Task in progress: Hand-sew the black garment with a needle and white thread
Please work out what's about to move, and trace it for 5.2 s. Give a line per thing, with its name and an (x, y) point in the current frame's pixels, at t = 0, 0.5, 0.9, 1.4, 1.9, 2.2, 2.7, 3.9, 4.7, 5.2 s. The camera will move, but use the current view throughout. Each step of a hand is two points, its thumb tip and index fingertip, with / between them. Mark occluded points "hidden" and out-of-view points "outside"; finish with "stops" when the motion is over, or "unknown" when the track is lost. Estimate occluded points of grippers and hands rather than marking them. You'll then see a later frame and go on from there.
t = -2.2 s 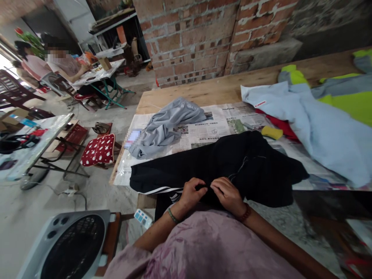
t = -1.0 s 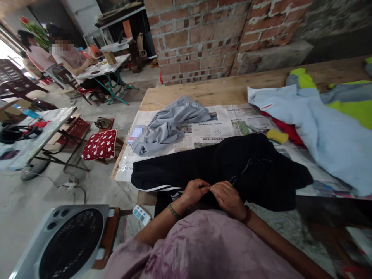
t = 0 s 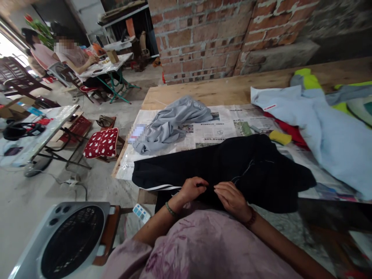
needle with white thread: (213, 186) (215, 189) (215, 188) (215, 189) (215, 189) (215, 189) (214, 188) (216, 184) (217, 177) (240, 161)
left hand: (205, 188)/(209, 185) (205, 189)/(207, 188) (208, 193)/(209, 189) (196, 189)/(206, 187) (202, 196)/(205, 188) (202, 194)/(205, 189) (209, 189)/(213, 189) (209, 188)/(213, 188) (206, 182)/(207, 182) (207, 188)/(208, 183)
right hand: (218, 192)/(213, 192) (220, 195)/(215, 195) (220, 195)/(215, 195) (221, 195)/(216, 195) (221, 195)/(216, 195) (221, 196)/(217, 195) (220, 194)/(217, 194) (220, 188)/(218, 186) (225, 179)/(222, 177) (237, 165)/(230, 167)

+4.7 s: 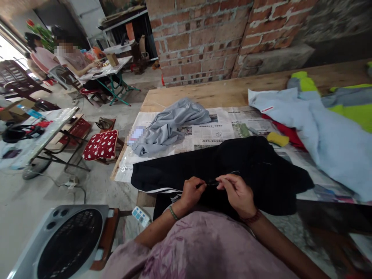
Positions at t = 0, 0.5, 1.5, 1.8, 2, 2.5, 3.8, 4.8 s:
needle with white thread: (216, 179) (238, 163) (248, 121) (271, 95) (280, 90) (283, 90) (227, 176) (227, 184)
left hand: (205, 184)/(206, 185) (206, 190)/(207, 185) (205, 192)/(206, 190) stops
right hand: (224, 181)/(221, 179) (235, 168)/(228, 170) (246, 131)/(242, 134) (270, 111)/(265, 116) (280, 105)/(279, 113) (287, 96)/(281, 103) (228, 184)/(226, 186) (228, 186)/(226, 188)

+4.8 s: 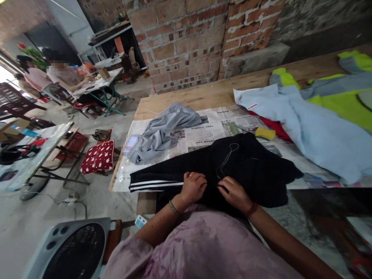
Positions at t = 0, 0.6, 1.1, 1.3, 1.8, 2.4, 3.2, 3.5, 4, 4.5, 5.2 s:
needle with white thread: (219, 184) (219, 185) (218, 183) (223, 178) (213, 196) (209, 189) (208, 188) stops
right hand: (220, 185)/(218, 188) (220, 186)/(218, 187) (220, 185)/(217, 184) (230, 184)/(223, 177) (215, 202)/(212, 202) (211, 193)/(211, 196) (210, 193)/(209, 195) (210, 193)/(209, 195) (208, 191)/(207, 193) (208, 190)/(207, 192) (208, 190)/(206, 190)

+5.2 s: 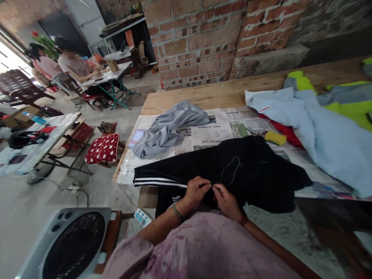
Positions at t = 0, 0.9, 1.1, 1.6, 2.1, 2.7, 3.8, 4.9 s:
right hand: (214, 189)/(211, 188) (214, 188)/(211, 189) (214, 187)/(212, 189) (213, 189)/(212, 194) (214, 187)/(212, 191) (211, 178)/(209, 181) (208, 176)/(210, 176) (210, 175)/(211, 177)

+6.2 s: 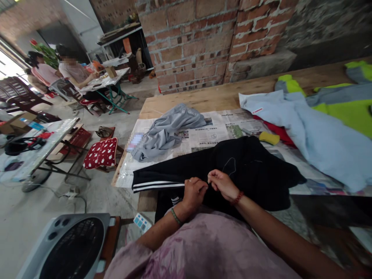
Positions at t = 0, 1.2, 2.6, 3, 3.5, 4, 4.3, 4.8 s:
needle with white thread: (208, 182) (208, 181) (209, 159) (231, 135) (261, 110) (280, 100) (283, 95) (212, 170)
left hand: (206, 186)/(208, 188) (209, 189)/(211, 192) (203, 189)/(205, 189) (202, 189)/(204, 189) (202, 189)/(204, 188) (201, 188)/(203, 188) (199, 186)/(201, 187) (197, 182)/(199, 183)
right hand: (208, 176)/(209, 178) (206, 176)/(208, 177) (214, 168)/(208, 169) (234, 141)/(227, 143) (264, 117)/(258, 118) (284, 104)/(275, 107) (286, 99)/(280, 98) (215, 180)/(211, 180)

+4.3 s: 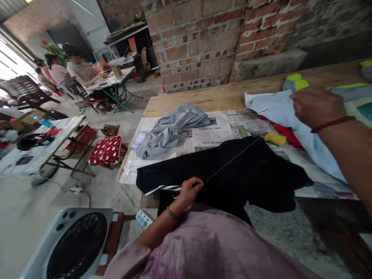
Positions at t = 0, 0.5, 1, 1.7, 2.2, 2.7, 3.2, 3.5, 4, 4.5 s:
needle with white thread: (291, 94) (215, 169) (229, 170) stops
left hand: (202, 184)/(204, 185) (200, 180)/(202, 181) (205, 193)/(204, 182) (133, 168)/(137, 163) (195, 181)/(196, 179) (204, 178)/(206, 177) (212, 181)/(210, 177) (207, 179)/(209, 178) stops
right hand: (295, 98)/(288, 97) (219, 178)/(214, 178) (231, 178)/(228, 179) (227, 178)/(225, 180) stops

